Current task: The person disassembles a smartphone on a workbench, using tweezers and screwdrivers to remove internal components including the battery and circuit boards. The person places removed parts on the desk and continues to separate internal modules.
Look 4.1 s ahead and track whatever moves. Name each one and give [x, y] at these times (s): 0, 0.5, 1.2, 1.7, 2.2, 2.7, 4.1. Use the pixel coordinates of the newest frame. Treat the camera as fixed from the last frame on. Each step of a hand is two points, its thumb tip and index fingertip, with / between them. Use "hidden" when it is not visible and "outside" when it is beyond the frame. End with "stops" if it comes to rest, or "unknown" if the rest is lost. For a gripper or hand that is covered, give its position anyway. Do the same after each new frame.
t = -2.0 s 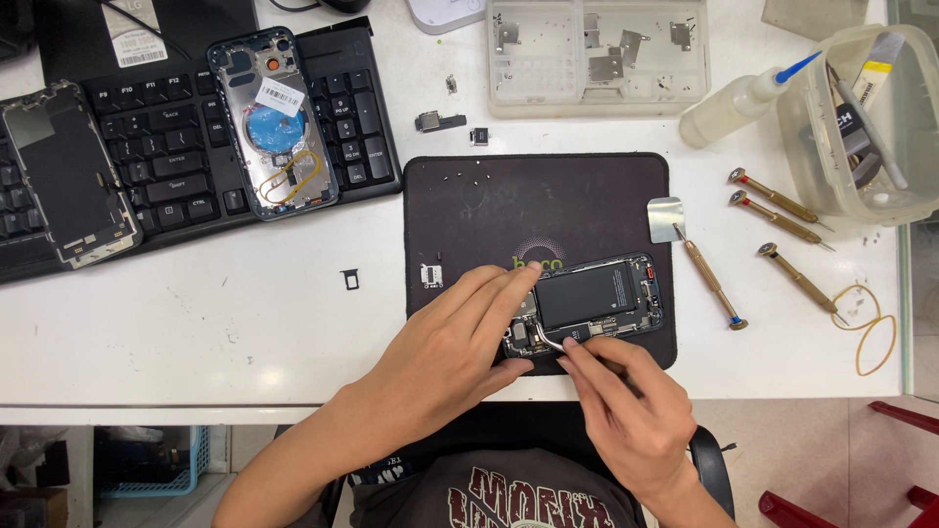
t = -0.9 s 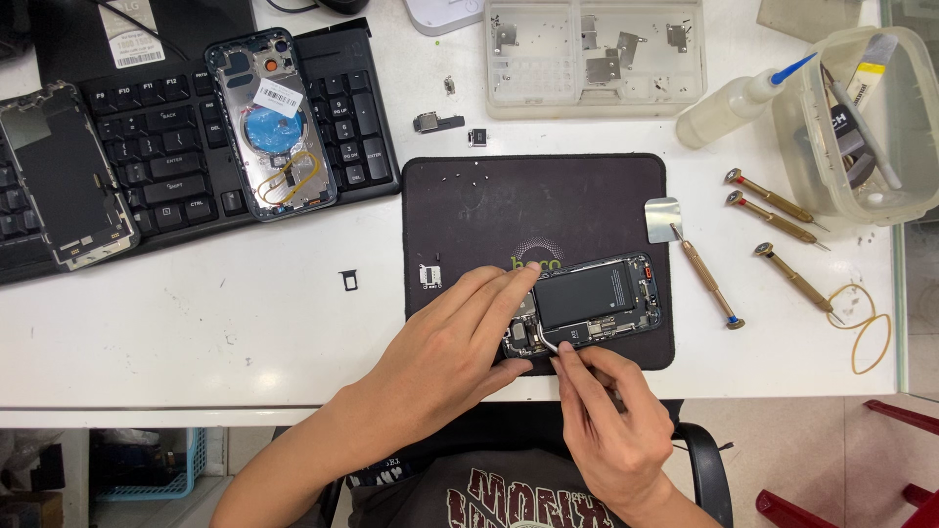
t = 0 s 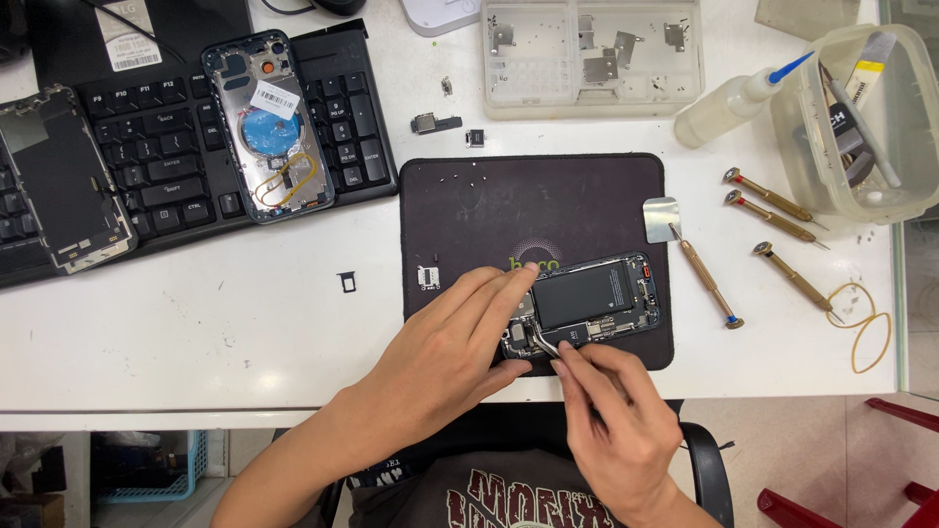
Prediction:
curved metal tweezers: [578, 371] [576, 375] [577, 374] [585, 352] [567, 338] [562, 339] [619, 355]
left hand: [521, 374]/[526, 266] [521, 373]/[526, 267] [523, 372]/[525, 266] [526, 372]/[528, 266] [523, 370]/[525, 265] [521, 372]/[526, 265] [514, 366]/[532, 339]
right hand: [561, 362]/[569, 342] [558, 364]/[564, 347] [560, 364]/[567, 347] [549, 349]/[570, 311] [549, 328]/[553, 300] [542, 331]/[551, 298] [601, 365]/[597, 316]

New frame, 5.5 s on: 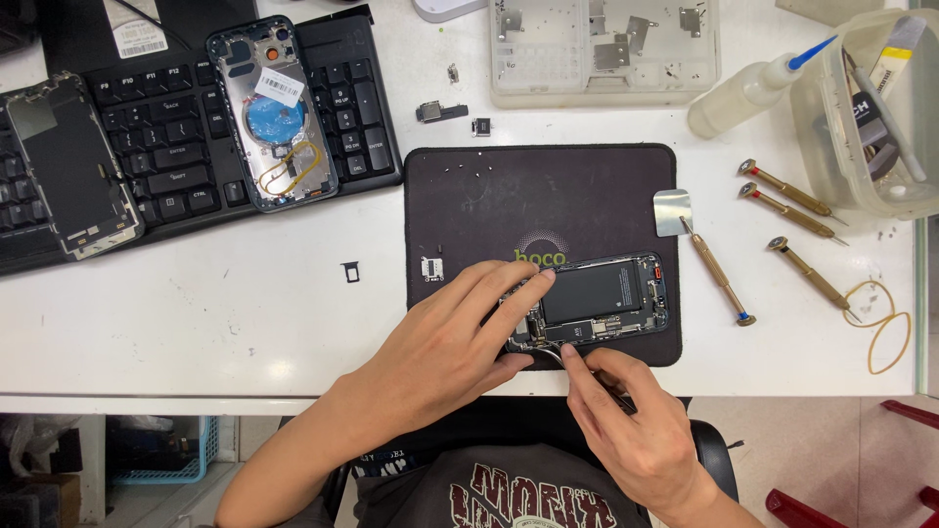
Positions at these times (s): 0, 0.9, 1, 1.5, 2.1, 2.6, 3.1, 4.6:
curved metal tweezers: [591, 377] [589, 362] [589, 362] [587, 363] [586, 365] [586, 363] [585, 363] [639, 341]
left hand: [521, 371]/[543, 275] [522, 368]/[542, 277] [524, 368]/[543, 277] [523, 367]/[542, 278] [522, 365]/[542, 277] [525, 367]/[542, 275] [525, 366]/[541, 280] [521, 355]/[533, 340]
right hand: [574, 378]/[567, 344] [573, 373]/[568, 338] [574, 374]/[567, 336] [576, 372]/[568, 335] [571, 374]/[565, 334] [569, 372]/[564, 336] [571, 372]/[565, 335] [606, 355]/[601, 320]

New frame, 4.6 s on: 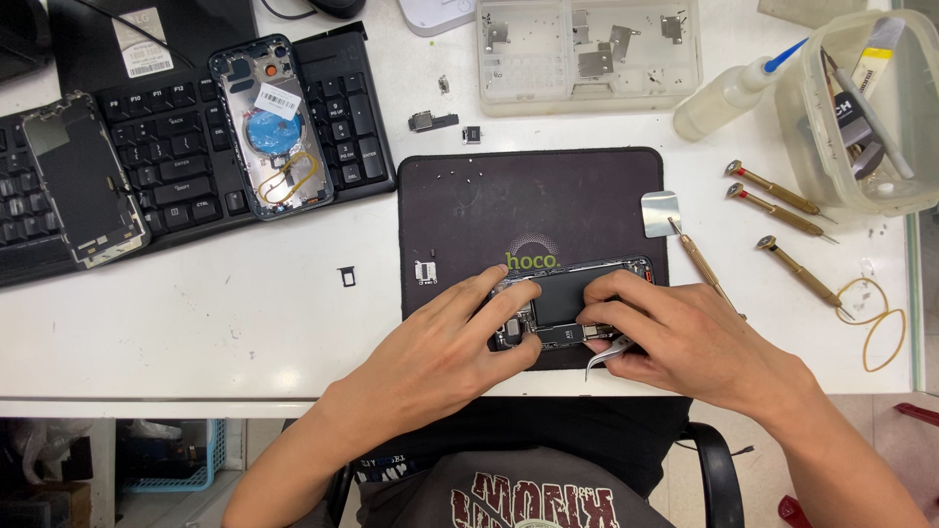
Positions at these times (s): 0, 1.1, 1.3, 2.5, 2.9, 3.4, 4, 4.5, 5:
curved metal tweezers: [628, 342] [591, 351] [587, 351] [618, 353] [626, 346] [627, 343] [616, 353] stops
left hand: [511, 357]/[523, 342] [515, 375]/[532, 288] [514, 374]/[528, 284] [515, 372]/[529, 284] [511, 363]/[528, 279] [516, 363]/[525, 278] [510, 368]/[537, 288] [499, 358]/[522, 334] [505, 360]/[523, 334]
right hand: [596, 356]/[591, 322] [596, 358]/[559, 329] [599, 360]/[558, 332] [588, 346]/[580, 317] [591, 342]/[597, 312] [597, 342]/[600, 312] [588, 355]/[591, 322] stops

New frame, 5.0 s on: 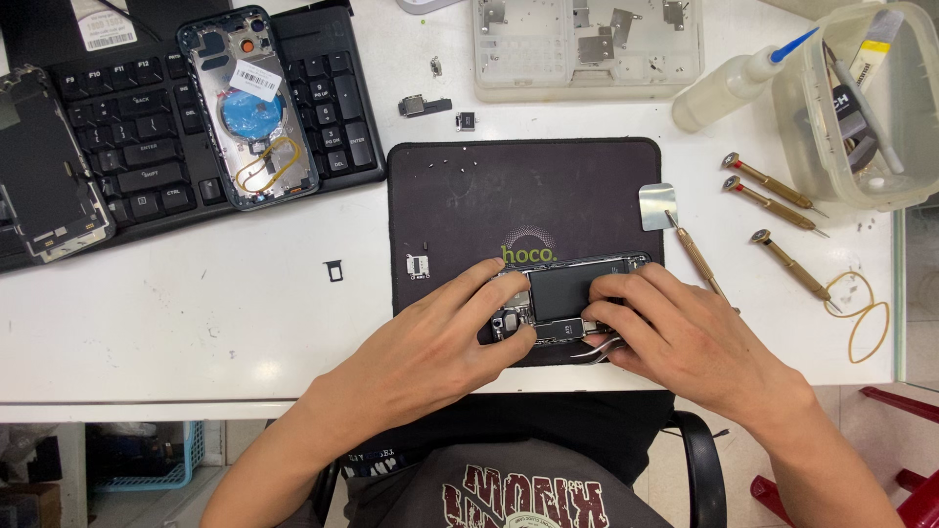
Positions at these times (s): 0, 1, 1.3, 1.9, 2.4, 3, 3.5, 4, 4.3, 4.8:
curved metal tweezers: [619, 340] [624, 335] [637, 377] [627, 362] [628, 363] [601, 375] [579, 370] stops
left hand: [504, 353]/[523, 327] [537, 363]/[545, 299] [528, 366]/[530, 311] [512, 357]/[523, 331] [523, 362]/[533, 326] [520, 361]/[525, 301] [509, 367]/[528, 291] stops
right hand: [601, 353]/[591, 310] [609, 338]/[601, 310] [585, 352]/[581, 322] [594, 350]/[594, 316] [593, 351]/[584, 316] [591, 390]/[579, 351] [576, 375]/[559, 346] [567, 375]/[557, 349] stops

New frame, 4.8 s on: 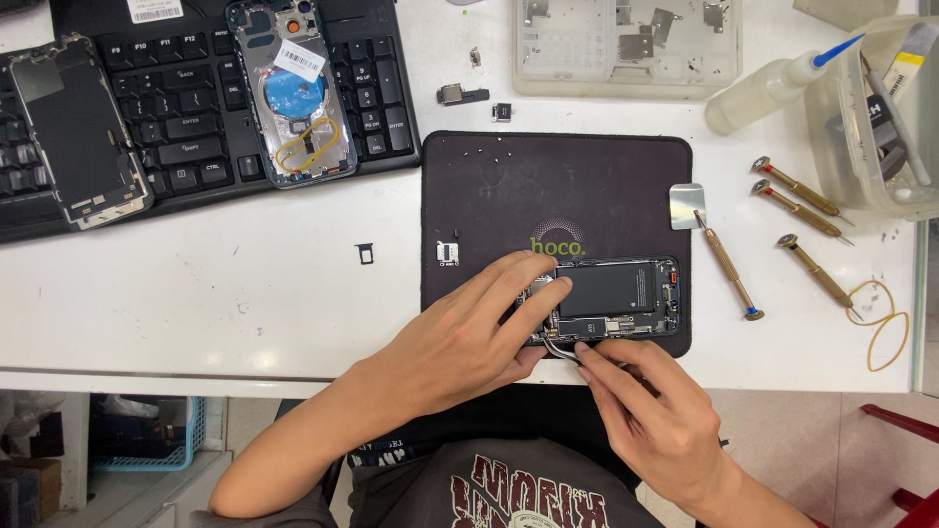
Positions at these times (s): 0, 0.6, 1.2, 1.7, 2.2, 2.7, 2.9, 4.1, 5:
curved metal tweezers: [600, 367] [600, 365] [600, 364] [607, 365] [603, 368] [598, 374] [601, 373] [600, 409] [600, 369]
left hand: [533, 357]/[560, 282] [533, 355]/[561, 282] [534, 359]/[565, 282] [537, 358]/[567, 276] [538, 360]/[568, 276] [537, 356]/[568, 276] [538, 357]/[571, 274] [552, 392]/[549, 365] [508, 361]/[504, 269]
right hand: [586, 368]/[584, 344] [589, 370]/[588, 345] [588, 367]/[584, 345] [594, 363]/[594, 343] [587, 374]/[584, 345] [591, 377]/[585, 346] [591, 374]/[589, 344] [593, 409]/[575, 383] [589, 376]/[585, 348]

